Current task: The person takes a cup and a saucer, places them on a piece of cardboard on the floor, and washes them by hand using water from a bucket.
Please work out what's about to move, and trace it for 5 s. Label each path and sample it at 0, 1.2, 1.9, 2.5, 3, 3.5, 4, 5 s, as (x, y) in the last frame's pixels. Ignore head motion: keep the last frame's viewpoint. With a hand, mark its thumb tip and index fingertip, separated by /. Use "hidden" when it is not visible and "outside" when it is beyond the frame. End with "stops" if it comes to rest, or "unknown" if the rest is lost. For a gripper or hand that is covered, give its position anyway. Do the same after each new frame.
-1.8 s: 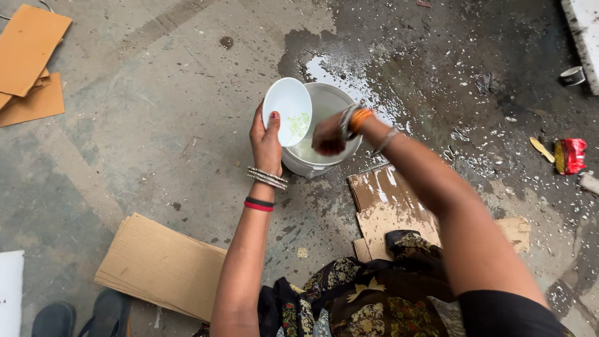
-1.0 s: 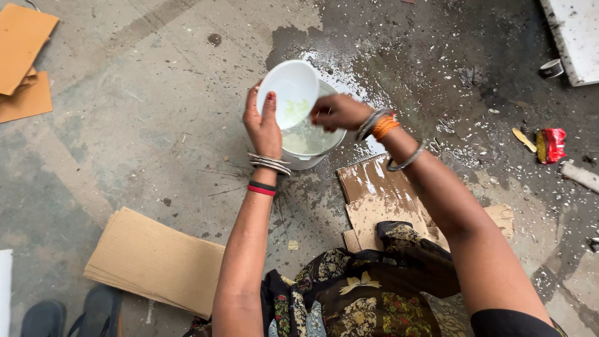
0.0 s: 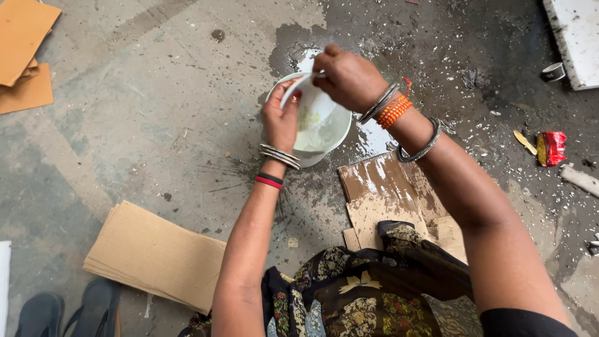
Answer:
white teacup with green pattern: hidden hidden (321, 101) (313, 103) (314, 97) (305, 101) (306, 108) (295, 100)
left hand: (297, 91)/(296, 79) (304, 107)/(304, 86) (302, 118)/(304, 116) (310, 110)/(306, 85) (305, 99)/(306, 83) (298, 103)/(301, 89) (299, 111)/(298, 98) (297, 97)/(301, 94)
right hand: (316, 83)/(317, 73) (317, 151)/(311, 141) (331, 89)/(339, 89) (322, 93)/(328, 88) (313, 98)/(320, 94) (313, 104)/(312, 95) (315, 103)/(314, 93) (306, 107)/(308, 85)

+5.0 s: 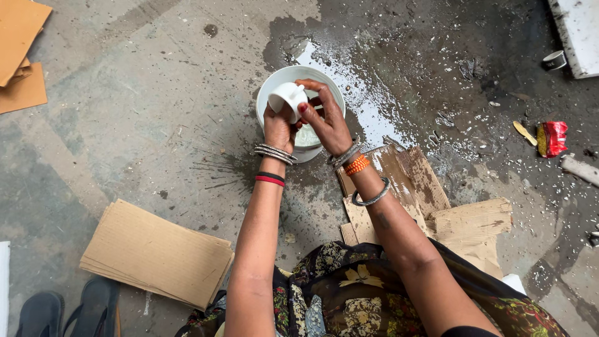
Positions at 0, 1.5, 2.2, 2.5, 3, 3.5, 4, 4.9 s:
white teacup with green pattern: (287, 100) (291, 109) (300, 98) (296, 99) (298, 99) (300, 99) (279, 87) (277, 99)
left hand: (290, 96)/(293, 93) (293, 102)/(301, 101) (299, 107)/(296, 84) (293, 97)/(290, 84) (292, 90)/(280, 75) (284, 96)/(286, 79) (272, 88)/(275, 73) (271, 105)/(263, 89)
right hand: (299, 107)/(301, 84) (305, 109)/(304, 101) (317, 98)/(315, 88) (310, 99)/(318, 98) (298, 112)/(303, 103) (305, 108)/(313, 94) (300, 100)/(305, 71) (305, 136)/(299, 129)

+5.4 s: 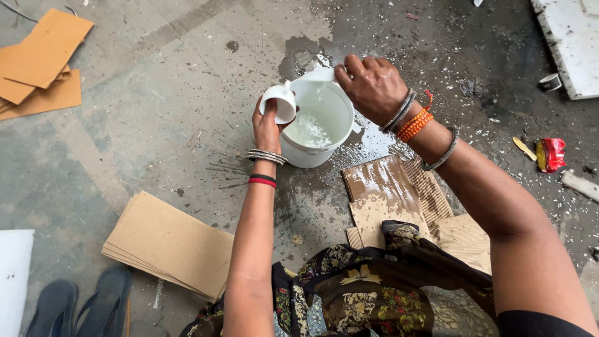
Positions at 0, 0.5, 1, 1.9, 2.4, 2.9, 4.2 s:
white saucer with green pattern: (318, 78) (345, 84) (368, 73) (357, 79) (348, 81) (343, 77) (338, 76)
white teacup with green pattern: (279, 105) (332, 105) (355, 100) (347, 104) (338, 107) (334, 104) (329, 105)
left hand: (271, 96)/(276, 89) (329, 102)/(342, 83) (346, 92)/(364, 69) (339, 97)/(352, 75) (332, 101)/(343, 81) (323, 98)/(336, 75) (309, 100)/(329, 78)
right hand: (346, 82)/(342, 69) (366, 91)/(370, 80) (381, 83)/(379, 66) (368, 105)/(387, 55) (375, 85)/(377, 61) (381, 81)/(385, 58) (353, 109)/(352, 116)

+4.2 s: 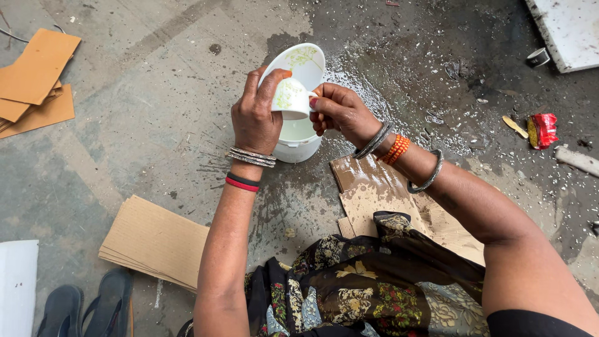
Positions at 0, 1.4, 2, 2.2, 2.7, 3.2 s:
white saucer with green pattern: (295, 70) (264, 78) (284, 69) (294, 64) (328, 35) (303, 42)
white teacup with green pattern: (291, 98) (264, 102) (291, 97) (295, 91) (326, 73) (306, 74)
left hand: (272, 96)/(285, 72) (255, 103)/(255, 80) (279, 95)/(282, 73) (281, 89)/(287, 69) (324, 50)/(315, 35) (290, 57)/(290, 51)
right hand: (315, 100)/(316, 108) (307, 145)/(308, 142) (296, 79)/(294, 78) (324, 78)/(322, 71) (404, 134)/(391, 123) (417, 271)/(404, 247)

